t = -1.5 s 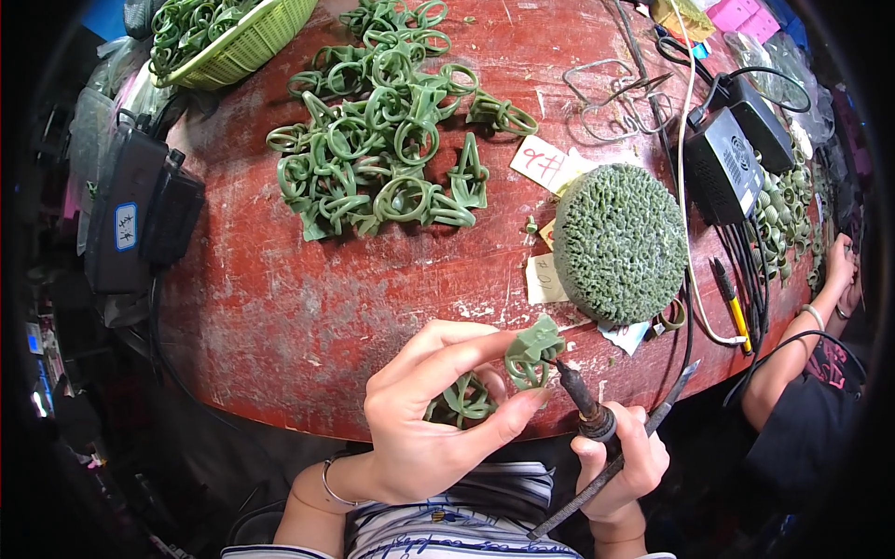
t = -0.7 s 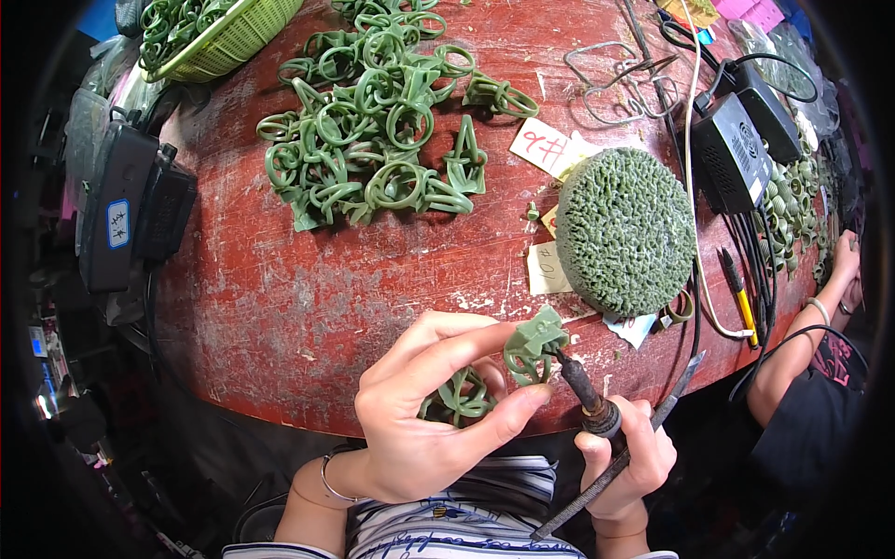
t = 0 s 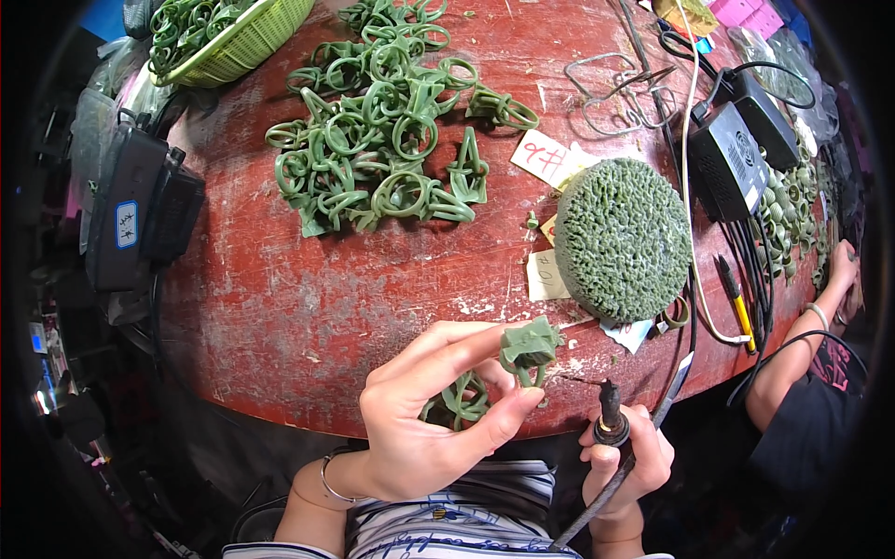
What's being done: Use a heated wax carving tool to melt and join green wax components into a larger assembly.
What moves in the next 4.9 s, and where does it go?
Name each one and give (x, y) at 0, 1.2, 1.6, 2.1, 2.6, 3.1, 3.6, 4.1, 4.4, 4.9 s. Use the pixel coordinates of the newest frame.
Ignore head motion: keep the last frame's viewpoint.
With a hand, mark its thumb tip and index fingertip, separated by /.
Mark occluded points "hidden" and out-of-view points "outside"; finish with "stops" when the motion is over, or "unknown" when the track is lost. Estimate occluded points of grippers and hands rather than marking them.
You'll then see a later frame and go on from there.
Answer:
heated wax carving iron: (611, 414) (588, 421) (588, 418) (589, 419) (589, 419) (596, 423) (644, 406) (675, 400) stops
flat metal file: (626, 465) (614, 470) (614, 470) (617, 466) (615, 465) (619, 466) (633, 471) (635, 463) (639, 458) (664, 456)
green wax ring assembly: (530, 349) (510, 369) (513, 367) (512, 367) (510, 364) (512, 365) (525, 391) (579, 383) (572, 389) (555, 371)
bunch of green wax rings: (457, 401) (450, 408) (452, 409) (451, 408) (449, 406) (450, 406) (458, 419) (498, 425) (502, 420) (498, 415)
left hand: (526, 392)/(509, 334) (501, 400)/(526, 334) (501, 398)/(528, 332) (504, 395)/(528, 331) (497, 394)/(526, 333) (499, 394)/(528, 332) (509, 411)/(539, 346) (542, 397)/(568, 384) (562, 406)/(580, 349) (558, 407)/(564, 349)
right hand: (579, 444)/(604, 411) (579, 460)/(584, 416) (576, 456)/(585, 414) (575, 456)/(587, 414) (574, 455)/(586, 414) (580, 462)/(590, 422) (602, 448)/(592, 402) (569, 428)/(590, 393) (560, 428)/(581, 405) (642, 422)/(635, 379)

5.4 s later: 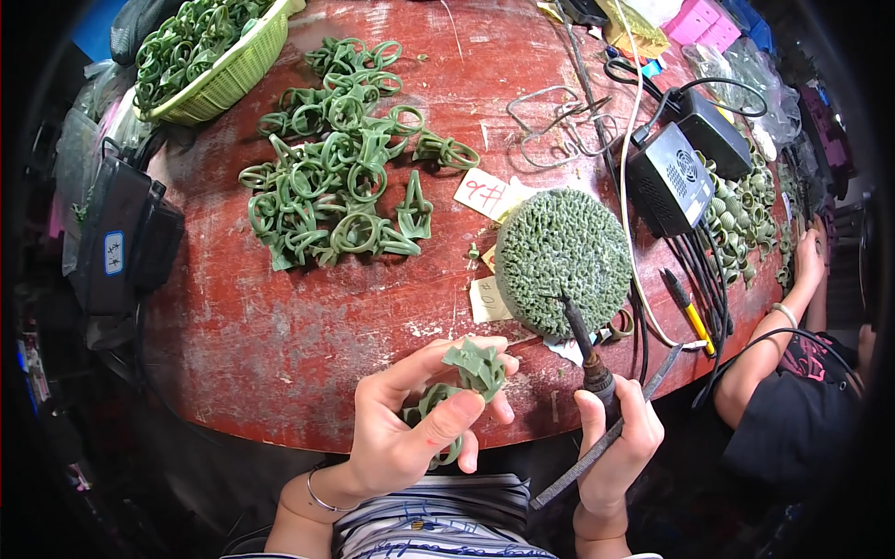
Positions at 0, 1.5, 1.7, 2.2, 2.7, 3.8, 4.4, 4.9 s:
heated wax carving iron: (590, 359) (562, 417) (562, 418) (561, 417) (562, 417) (599, 360) (592, 399) (570, 414)
flat metal file: (610, 436) (589, 465) (591, 466) (588, 465) (589, 465) (616, 439) (607, 461) (596, 465)
green wax ring assembly: (477, 369) (487, 364) (487, 363) (484, 362) (484, 360) (495, 382) (498, 376) (479, 374)
left hand: (479, 395)/(493, 339) (475, 389)/(487, 333) (476, 388)/(489, 332) (475, 388)/(487, 331) (470, 384)/(484, 331) (489, 419)/(490, 338) (494, 414)/(487, 350) (471, 408)/(468, 349)
right hand: (574, 395)/(609, 378) (544, 449)/(561, 422) (544, 449)/(562, 423) (544, 446)/(559, 424) (542, 450)/(560, 424) (579, 395)/(614, 385) (563, 429)/(586, 413) (557, 443)/(569, 427)

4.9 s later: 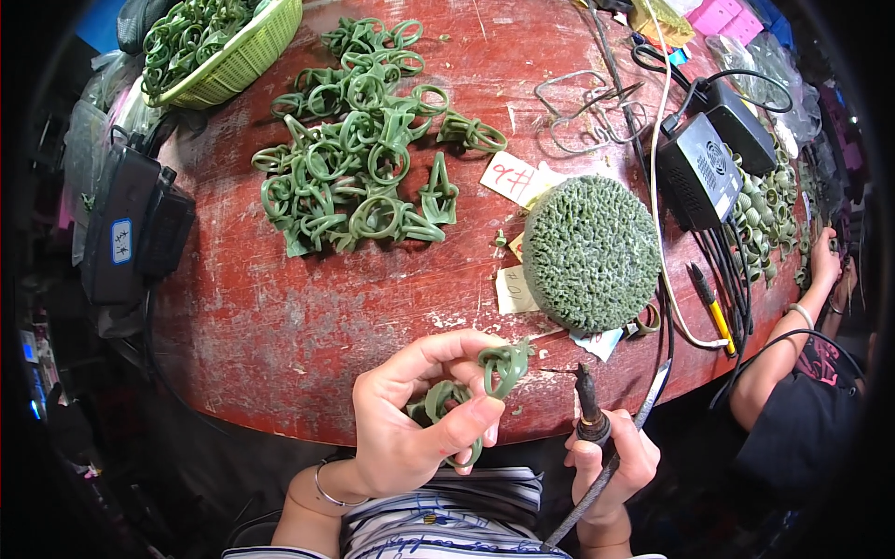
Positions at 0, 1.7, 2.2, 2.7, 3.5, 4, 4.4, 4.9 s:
heated wax carving iron: (590, 409) (580, 409) (581, 409) (584, 409) (627, 400) (634, 399) (667, 412) (638, 372)
flat metal file: (614, 463) (608, 459) (608, 460) (611, 461) (629, 458) (613, 457) (616, 466) (646, 444)
green wax ring assembly: (503, 368) (504, 364) (505, 364) (505, 363) (523, 384) (539, 396) (559, 407) (559, 398)
bunch of green wax rings: (443, 409) (442, 403) (440, 402) (440, 403) (455, 416) (455, 423) (470, 448) (468, 406)
left hand: (494, 404)/(492, 341) (494, 398)/(490, 339) (491, 386)/(482, 344) (486, 394)/(486, 341) (523, 419)/(490, 351) (528, 428)/(509, 359) (529, 426)/(531, 389) (536, 425)/(552, 362)
right hand: (578, 439)/(589, 422) (563, 435)/(585, 417) (560, 437)/(586, 419) (562, 436)/(587, 419) (612, 428)/(600, 420) (558, 433)/(571, 407) (563, 431)/(578, 419) (571, 417)/(580, 392)

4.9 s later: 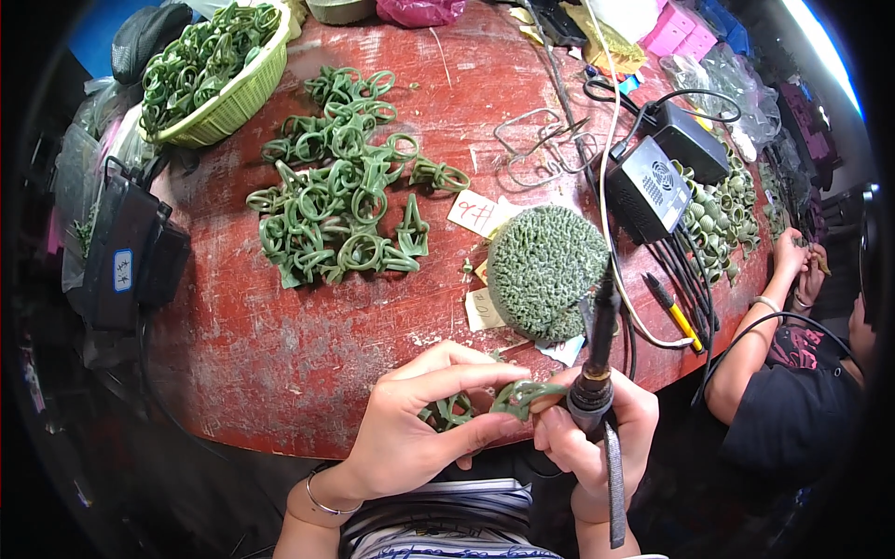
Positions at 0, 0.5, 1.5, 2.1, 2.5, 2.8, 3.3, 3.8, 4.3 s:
heated wax carving iron: (596, 370) (581, 349) (543, 418) (542, 421) (542, 418) (551, 419) (545, 416) stops
flat metal file: (613, 433) (610, 419) (583, 451) stops
green wax ring assembly: (526, 400) (483, 387) (464, 387) stops
bunch of green wax rings: (446, 412) (432, 397) (418, 394) stops
left hand: (509, 425)/(516, 368) (490, 402)/(482, 379) (469, 397)/(441, 365) (470, 396)/(452, 367) (470, 391)/(450, 361) (470, 396)/(439, 365) stops
right hand: (539, 415)/(545, 392) (572, 384)/(606, 365) (535, 441)/(551, 420) (530, 443)/(552, 426) (528, 439)/(552, 422) stops

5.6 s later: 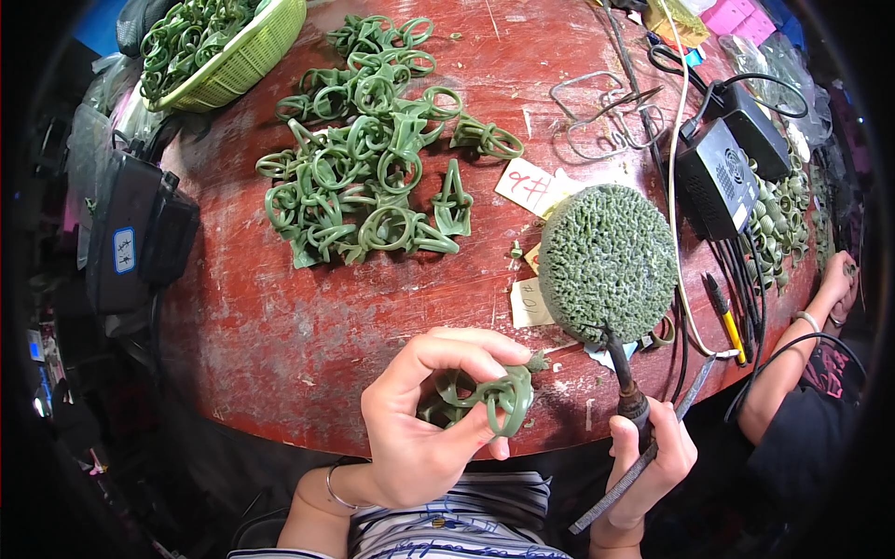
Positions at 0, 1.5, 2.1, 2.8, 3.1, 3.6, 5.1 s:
heated wax carving iron: (626, 387) (589, 430) stops
flat metal file: (649, 453) (619, 474) stops
left hand: (510, 399)/(483, 372) (496, 394)/(500, 371) (497, 390)/(499, 364) (499, 393)/(507, 365) stops
right hand: (617, 412)/(637, 408) (572, 461)/(596, 432) (571, 463)/(594, 429) (586, 463)/(587, 430) stops

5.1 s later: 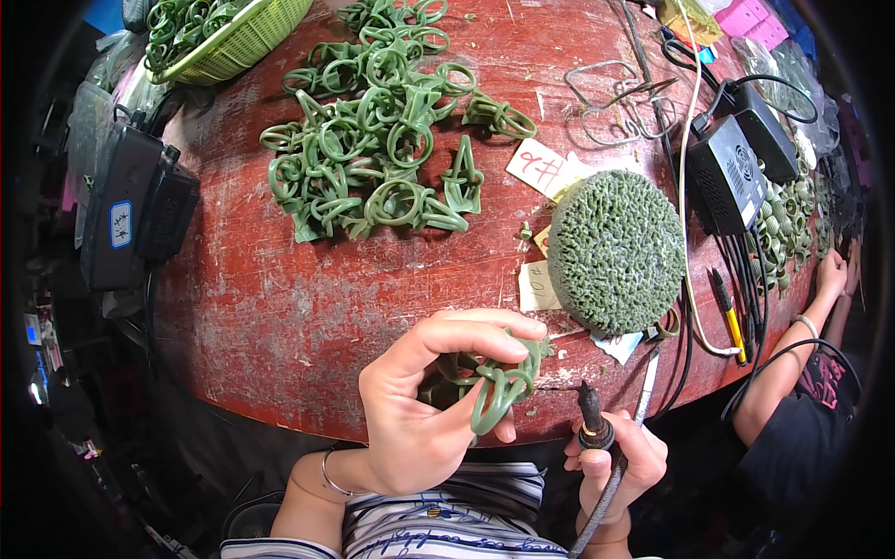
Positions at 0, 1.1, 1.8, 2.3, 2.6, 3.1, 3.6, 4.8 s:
heated wax carving iron: (593, 419) (612, 411) (598, 417) (533, 418) (528, 419) (546, 422) (574, 250) (676, 419)
flat metal file: (621, 464) (625, 462) (608, 477) (580, 469) (579, 468) (586, 465) (568, 383) (642, 471)
green wax ring assembly: (505, 386) (510, 374) (425, 361) (428, 367) (426, 368) (428, 370) (340, 340) (284, 251)
bunch of green wax rings: (449, 380) (451, 379) (384, 379) (382, 378) (381, 376) (382, 376) (348, 404) (464, 434)
green wax ring assembly: (411, 205) (411, 205) (411, 205) (411, 205) (411, 205) (411, 205) (411, 205) (570, 400)
left hand: (508, 377)/(517, 346) (506, 372)/(518, 341) (444, 373)/(443, 327) (435, 361)/(455, 328) (439, 377)/(445, 329) (449, 379)/(445, 331) (345, 358)/(394, 290) (541, 450)/(549, 385)
right hand: (580, 457)/(588, 420) (591, 442)/(591, 415) (555, 447)/(589, 406) (514, 445)/(557, 415) (507, 450)/(552, 416) (515, 449)/(556, 413) (490, 309)/(520, 263) (583, 461)/(587, 438)

